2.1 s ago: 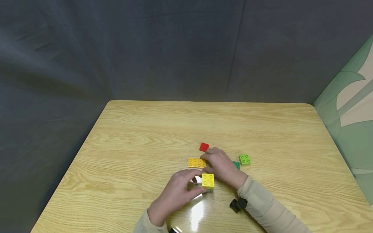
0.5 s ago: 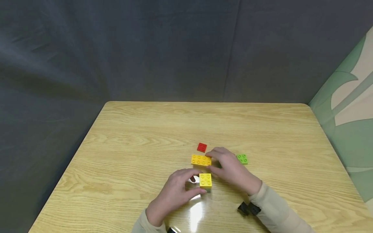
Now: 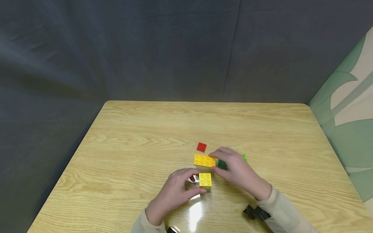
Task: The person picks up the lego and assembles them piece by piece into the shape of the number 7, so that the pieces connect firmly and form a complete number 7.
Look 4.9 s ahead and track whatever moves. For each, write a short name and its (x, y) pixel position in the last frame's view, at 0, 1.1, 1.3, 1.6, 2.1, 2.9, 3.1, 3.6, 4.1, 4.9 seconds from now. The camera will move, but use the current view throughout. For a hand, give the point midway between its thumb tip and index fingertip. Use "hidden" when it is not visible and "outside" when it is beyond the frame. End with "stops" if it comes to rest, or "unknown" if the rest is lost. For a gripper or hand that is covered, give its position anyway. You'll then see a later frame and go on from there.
long yellow lego brick: (205, 161) (210, 168) (209, 170) (208, 174) (205, 177) (200, 178) stops
right hand: (214, 162) (220, 170) (220, 172) (218, 174) (215, 178) (209, 179) stops

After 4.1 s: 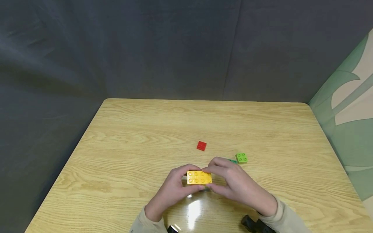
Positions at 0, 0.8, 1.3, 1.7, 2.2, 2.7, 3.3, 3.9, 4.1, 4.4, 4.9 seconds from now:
left hand: (208, 181) (208, 181) (206, 181) (198, 177) (198, 164) (200, 156) (203, 149) (205, 146) stops

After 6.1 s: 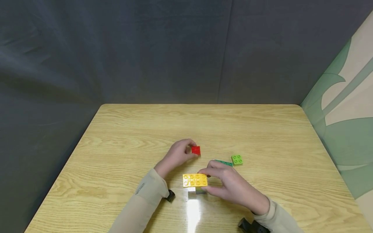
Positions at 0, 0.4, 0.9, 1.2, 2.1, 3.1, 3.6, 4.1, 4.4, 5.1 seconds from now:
small red lego brick: (196, 151) (194, 154) (189, 158) (187, 161) (180, 172) (176, 179) stops
left hand: (201, 151) (199, 155) (195, 159) (192, 163) (186, 174) (184, 182) (185, 182) (185, 182) (186, 182) (188, 183)

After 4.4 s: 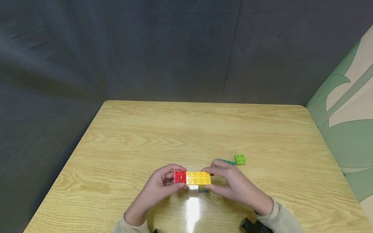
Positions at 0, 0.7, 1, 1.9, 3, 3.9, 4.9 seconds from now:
right hand: (207, 180) (206, 181) (207, 180) (206, 181) (221, 172) (232, 167) (235, 166)

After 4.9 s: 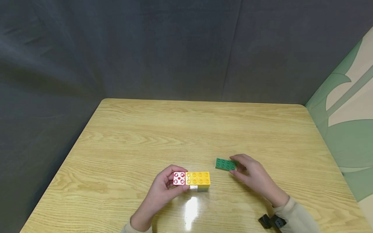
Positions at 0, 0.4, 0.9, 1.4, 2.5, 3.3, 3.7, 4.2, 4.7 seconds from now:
long dark green lego brick: (225, 164) (225, 164) (225, 164) (225, 165) (227, 162) (224, 162) (222, 162) (218, 162) (211, 164)
right hand: (234, 165) (233, 166) (233, 165) (233, 165) (236, 163) (233, 163) (231, 163) (228, 164) (222, 166)

